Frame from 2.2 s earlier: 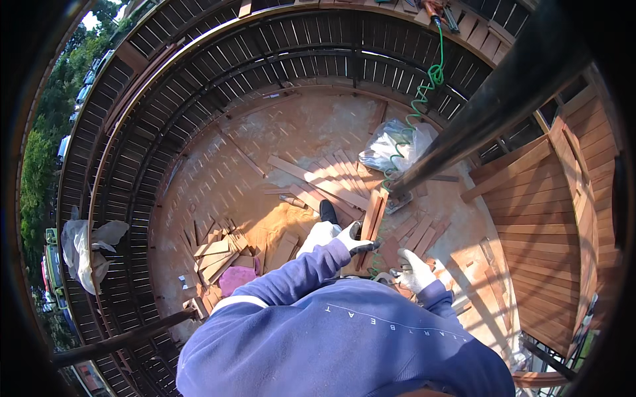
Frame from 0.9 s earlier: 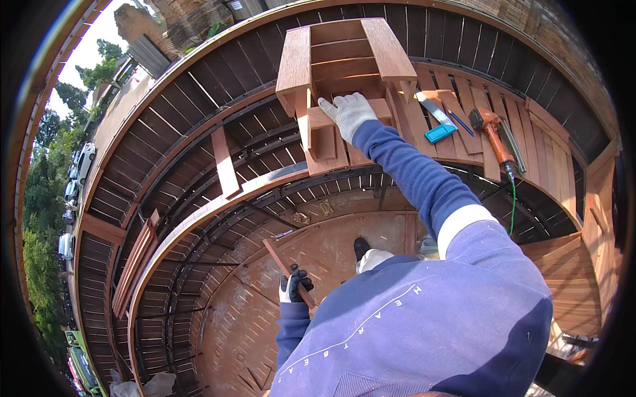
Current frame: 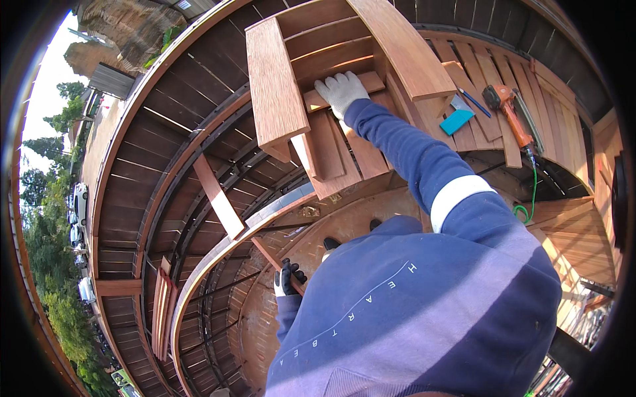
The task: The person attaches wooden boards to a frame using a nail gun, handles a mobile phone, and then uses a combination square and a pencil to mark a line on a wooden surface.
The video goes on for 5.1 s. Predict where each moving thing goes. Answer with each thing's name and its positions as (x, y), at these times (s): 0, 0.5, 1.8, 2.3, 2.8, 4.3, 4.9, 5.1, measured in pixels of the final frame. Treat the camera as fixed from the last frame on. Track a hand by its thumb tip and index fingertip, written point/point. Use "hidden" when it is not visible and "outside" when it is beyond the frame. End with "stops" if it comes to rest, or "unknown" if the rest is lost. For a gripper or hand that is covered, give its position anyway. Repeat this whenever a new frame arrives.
short wooden board: (277, 265) (285, 240) (428, 194) (403, 147) (354, 148) (320, 97) (358, 89) (361, 82)
left hand: (286, 266)/(286, 260) (304, 251)/(290, 242) (327, 165)/(296, 149) (319, 113)/(290, 94) (307, 112)/(280, 89) (268, 116)/(274, 108) (341, 107)/(334, 81) (322, 110)/(328, 88)
right hand: (331, 93)/(322, 83) (334, 93)/(325, 82) (426, 198)/(418, 171) (407, 193)/(402, 149) (367, 179)/(363, 150) (328, 121)/(331, 104) (362, 119)/(371, 98) (367, 117)/(376, 93)

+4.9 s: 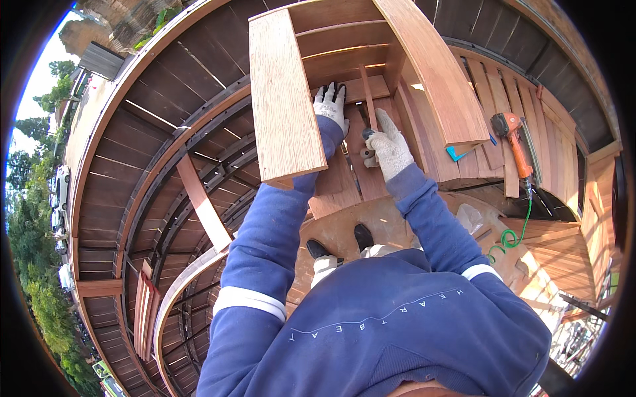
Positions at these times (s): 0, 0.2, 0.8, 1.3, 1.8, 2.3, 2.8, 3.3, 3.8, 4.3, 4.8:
wooden stool frame: (353, 79) (353, 79) (353, 79) (353, 79) (353, 79) (355, 85) (344, 58) (340, 51) (333, 50) stops
short wooden board: (370, 104) (374, 97) (379, 106) (384, 122) (463, 184) (444, 172) (468, 114) (441, 126) stops
left hand: (345, 118)/(341, 88) (323, 116)/(331, 93) (339, 118)/(341, 94) (338, 122)/(340, 93) (297, 200)/(282, 179) (321, 183)/(298, 159) (310, 148)/(294, 139) (292, 121)/(276, 116) (296, 126)/(274, 107) (253, 84)/(229, 76) (255, 16)/outside
right hand: (370, 137)/(380, 113) (375, 136)/(386, 109) (379, 126)/(389, 113) (383, 137)/(381, 128) (448, 225)/(449, 193) (437, 180)/(436, 164) (452, 150)/(461, 130) (432, 147)/(449, 119) (437, 123)/(432, 101) (433, 90)/(404, 89) (423, 87)/(394, 86)

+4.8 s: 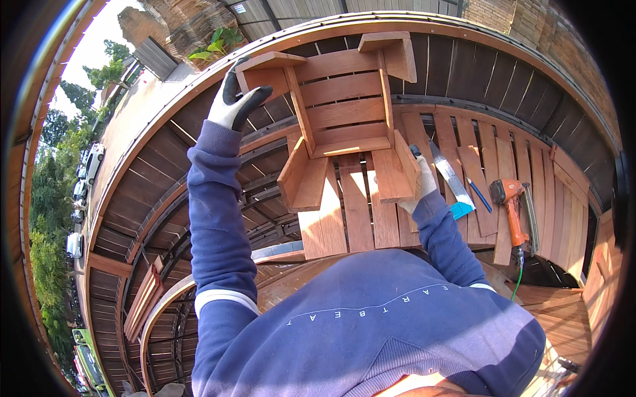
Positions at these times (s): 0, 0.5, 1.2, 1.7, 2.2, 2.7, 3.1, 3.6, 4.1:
wooden stool frame: (343, 111) (339, 119) (321, 150) (333, 151) stops
short wooden board: (352, 145) (352, 145) (352, 145) (352, 145) (364, 180) (359, 173) (363, 173) (365, 174) (368, 175)
orange nail gun: (513, 208) (513, 208) (513, 208) (515, 206) (510, 201) (552, 217) (454, 240) (395, 222) (393, 224)
left hand: (266, 90)/(252, 61) (254, 93)/(242, 72) (232, 113)/(232, 112) (202, 124)/(196, 109) (373, 191)/(361, 164) (373, 183)/(362, 169) (369, 184)/(362, 170) (363, 183)/(357, 173) (364, 183)/(360, 172)
right hand: (418, 153)/(393, 151) (420, 154)/(384, 156) (437, 145)/(412, 157) (512, 217)/(527, 203) (508, 214)/(521, 193) (539, 230)/(547, 215) (452, 253)/(453, 238) (395, 225)/(391, 213) (391, 225)/(385, 214)

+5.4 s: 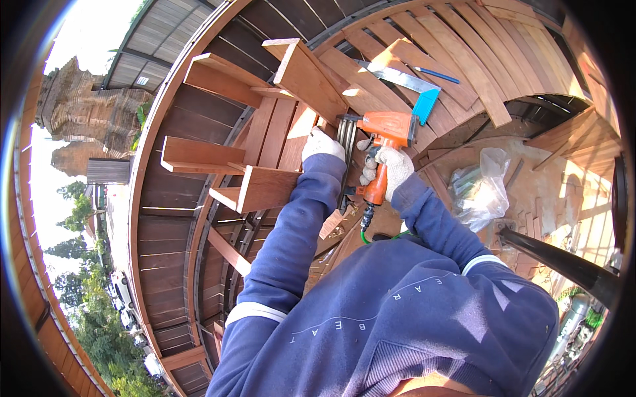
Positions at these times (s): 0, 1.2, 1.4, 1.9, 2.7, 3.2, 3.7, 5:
short wooden board: (325, 130) (322, 145) (322, 145) (322, 145) (322, 145) (322, 145) (322, 145) hidden
orange nail gun: (378, 149) (451, 175) (450, 178) (455, 164) (506, 51) (459, 36) (468, 30) hidden
left hand: (326, 140)/(317, 133) (400, 209)/(377, 173) (404, 212)/(375, 182) (385, 232)/(378, 222) (383, 234)/(382, 241) (409, 277)/(415, 285) (407, 277)/(411, 281) (379, 348)/(379, 343)
right hand: (379, 155)/(365, 147) (459, 178)/(454, 184) (456, 186)/(454, 188) (460, 190)/(455, 171) (517, 57)/(505, 34) (461, 35)/(460, 22) (471, 32)/(464, 20) (316, 282)/(314, 279)

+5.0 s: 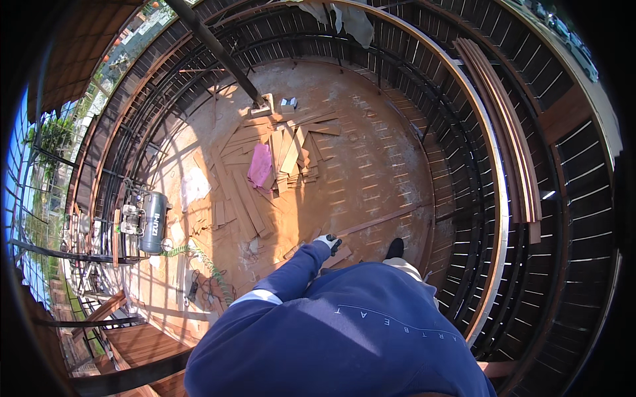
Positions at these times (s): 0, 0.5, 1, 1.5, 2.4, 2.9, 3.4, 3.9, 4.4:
left hand: (338, 238)/(340, 243) (324, 275)/(323, 270) (287, 225)/(288, 224) (302, 262)/(306, 260) (261, 276)/(264, 274) (175, 304)/(177, 302) (172, 298)/(176, 295) (146, 314)/(149, 313) (132, 367)/(131, 369)
right hand: (425, 303)/(427, 301) (428, 237)/(428, 237) (387, 182)/(390, 184) (324, 144)/(327, 143) (226, 186)/(230, 185) (183, 210)/(186, 210) (175, 230)/(180, 228) (126, 261)/(128, 262) (132, 279)/(134, 278)

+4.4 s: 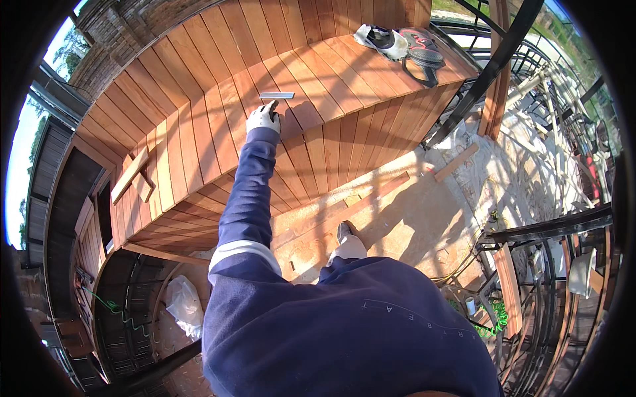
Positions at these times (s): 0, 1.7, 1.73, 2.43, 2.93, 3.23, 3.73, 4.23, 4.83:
gray and red sling bag: (421, 52) (421, 52) (421, 52) (421, 52) (421, 52) (424, 46) (449, 51) (438, 41) (444, 54)
left hand: (277, 118)/(278, 105) (257, 113)/(258, 113) (258, 116)/(260, 115) (257, 118)/(247, 115) (414, 76)/(410, 62) (430, 67)/(430, 55) (455, 45)/(451, 42) (451, 55)/(449, 52) (443, 54)/(441, 43)
right hand: (423, 292)/(420, 294) (395, 149)/(396, 154) (392, 150)/(393, 155) (413, 151)/(411, 155) (452, 98)/(450, 91) (464, 117)/(459, 112) (481, 62)/(478, 56) (450, 67)/(448, 65) (490, 87)/(484, 81)

